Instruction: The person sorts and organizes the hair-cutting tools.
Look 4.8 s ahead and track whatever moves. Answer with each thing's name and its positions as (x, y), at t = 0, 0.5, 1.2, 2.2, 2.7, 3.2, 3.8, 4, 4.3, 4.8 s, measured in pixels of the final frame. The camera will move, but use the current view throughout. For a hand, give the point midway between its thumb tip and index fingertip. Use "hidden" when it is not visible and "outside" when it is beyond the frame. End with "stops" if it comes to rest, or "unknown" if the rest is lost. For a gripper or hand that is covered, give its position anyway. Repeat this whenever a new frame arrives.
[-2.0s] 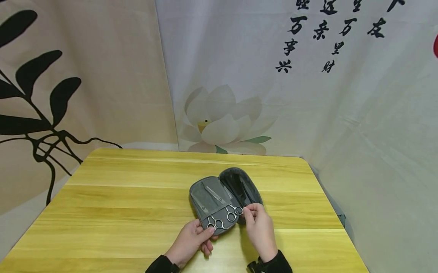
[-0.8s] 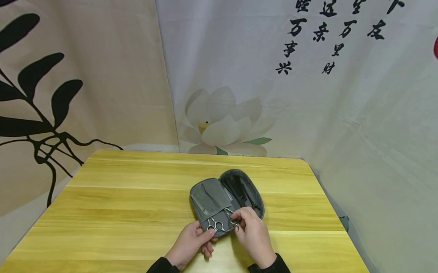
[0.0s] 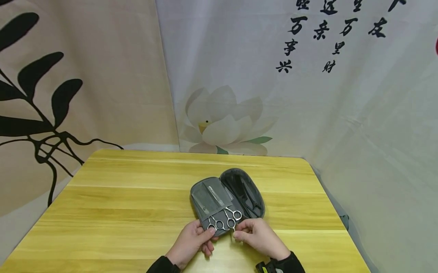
silver hair-cutting scissors: (224, 206) (224, 206) (220, 202) (220, 200) stops
left hand: (213, 228) (213, 228) (210, 224) stops
right hand: (232, 235) (226, 231) (221, 221) stops

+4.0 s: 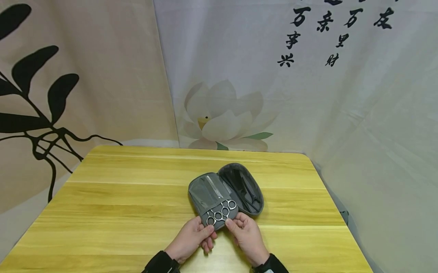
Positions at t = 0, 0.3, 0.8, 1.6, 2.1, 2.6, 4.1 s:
right hand: (224, 221) (223, 223) (223, 224) (224, 224) (223, 223) (223, 222) (255, 201)

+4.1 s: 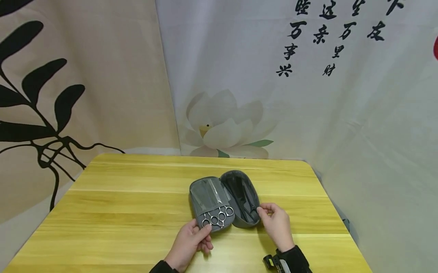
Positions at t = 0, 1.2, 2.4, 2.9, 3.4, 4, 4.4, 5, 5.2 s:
gray zippered tool case: (224, 200) (220, 200) (210, 204) (216, 204) (223, 204) (224, 207) stops
silver hair-cutting scissors: (220, 203) (214, 201) (203, 204) (206, 206) hidden hidden hidden hidden hidden
left hand: (209, 226) (196, 213) (184, 208) (195, 207) (223, 217) (232, 231) (210, 210) (205, 212) (204, 212)
right hand: (256, 207) (244, 218) (235, 229) stops

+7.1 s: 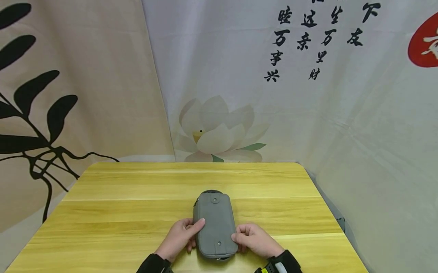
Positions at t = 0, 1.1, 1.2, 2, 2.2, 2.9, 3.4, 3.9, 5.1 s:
right hand: (234, 241) (232, 242) (232, 241) (225, 204) (216, 199) (193, 207) (194, 211) (199, 204) (197, 199)

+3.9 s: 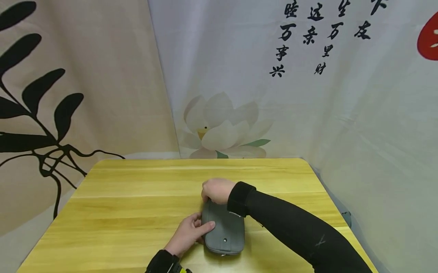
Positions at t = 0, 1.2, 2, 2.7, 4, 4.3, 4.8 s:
right hand: (205, 200) (203, 195) (202, 192) (201, 189) (209, 186) stops

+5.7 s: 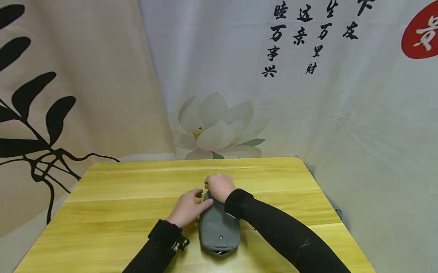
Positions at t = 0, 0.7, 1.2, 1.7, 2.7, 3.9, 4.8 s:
right hand: (204, 187) (206, 187) (210, 186) (223, 185) (226, 187) (228, 189) (231, 192)

